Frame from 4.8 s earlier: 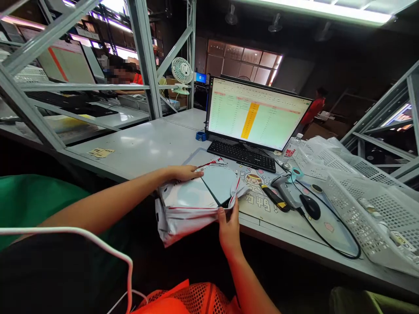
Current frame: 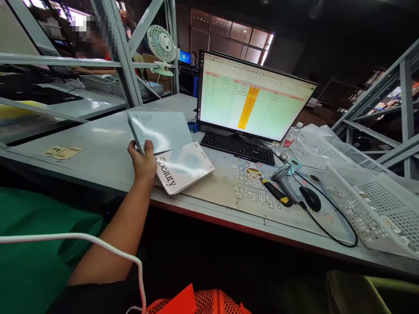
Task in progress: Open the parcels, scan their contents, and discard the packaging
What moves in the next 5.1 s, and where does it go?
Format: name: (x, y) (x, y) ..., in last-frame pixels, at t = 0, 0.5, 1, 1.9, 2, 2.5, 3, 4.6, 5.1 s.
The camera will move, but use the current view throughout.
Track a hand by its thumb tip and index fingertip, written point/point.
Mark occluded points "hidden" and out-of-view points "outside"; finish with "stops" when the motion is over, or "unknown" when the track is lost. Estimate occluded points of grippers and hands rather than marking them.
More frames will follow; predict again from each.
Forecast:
plain pale blue box: (161, 131) (242, 163) (251, 177) (243, 180) (243, 183) (249, 188) stops
white and blue Sbeauty box: (185, 167) (185, 167) (185, 167) (185, 167) (185, 167) (182, 167) (192, 140) (244, 171) (187, 162)
grey barcode scanner: (285, 181) (285, 181) (284, 175) (271, 199) (272, 200) (290, 194) (294, 196) (289, 184) (289, 184)
left hand: (147, 141)/(137, 139) (213, 171)/(205, 159) (226, 180)/(218, 176) (221, 187)/(217, 191) (222, 186)/(215, 201) (176, 178)/(168, 166) (160, 156)/(184, 151) (226, 191)/(215, 169) (177, 178)/(156, 159)

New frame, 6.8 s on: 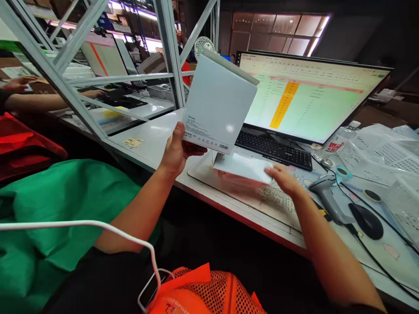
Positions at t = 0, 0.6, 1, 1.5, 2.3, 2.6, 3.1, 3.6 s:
plain pale blue box: (244, 169) (236, 186) (237, 190) stops
white and blue Sbeauty box: (219, 103) (235, 103) (254, 119) (283, 146) (253, 151) (232, 174) (232, 172) (233, 177)
grey barcode scanner: (328, 195) (328, 195) (328, 195) (322, 185) (325, 183) (320, 186) (321, 190) (321, 190)
left hand: (180, 120)/(198, 129) (194, 117)/(210, 126) (213, 130)/(221, 137) (257, 148)/(244, 149) (237, 143)/(225, 141) (217, 146)/(212, 167) (218, 197)/(209, 172) (217, 192)/(206, 179)
right hand: (259, 172)/(255, 171) (258, 195)/(252, 185) (325, 191)/(336, 182) (320, 195)/(330, 194) (320, 196)/(321, 197) (318, 197)/(325, 189) (313, 168)/(315, 164) (278, 160)/(283, 156)

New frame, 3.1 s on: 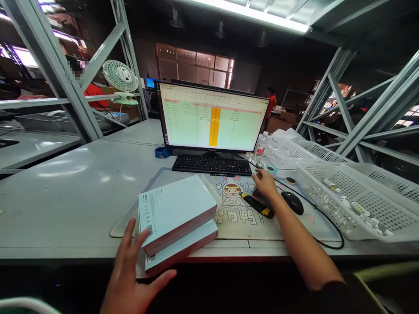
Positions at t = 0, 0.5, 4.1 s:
left hand: (162, 255)/(142, 226) (160, 247)/(141, 237) unknown
right hand: (253, 176)/(254, 171) (226, 175)/(229, 171) (284, 201)/(288, 195)

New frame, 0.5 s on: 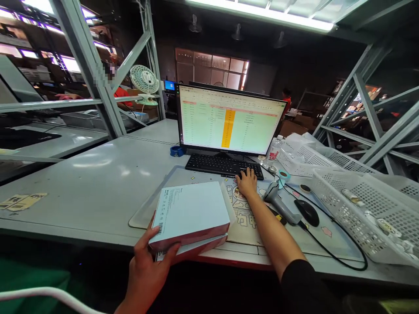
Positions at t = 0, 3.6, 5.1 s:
large green sack: (29, 288) (29, 288) outside
right hand: (237, 177)/(240, 172) (297, 208)/(301, 202) outside

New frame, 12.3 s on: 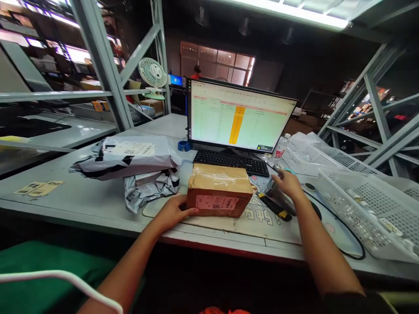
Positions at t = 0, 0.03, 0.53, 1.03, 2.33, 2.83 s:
black and yellow utility knife: (274, 206) (274, 206) (274, 206) (257, 189) (262, 187) (271, 202)
right hand: (271, 176)/(273, 173) (268, 175)/(269, 172) (252, 174)/(251, 171) (253, 188)/(254, 184) (255, 187)/(249, 179) (257, 183)/(246, 179)

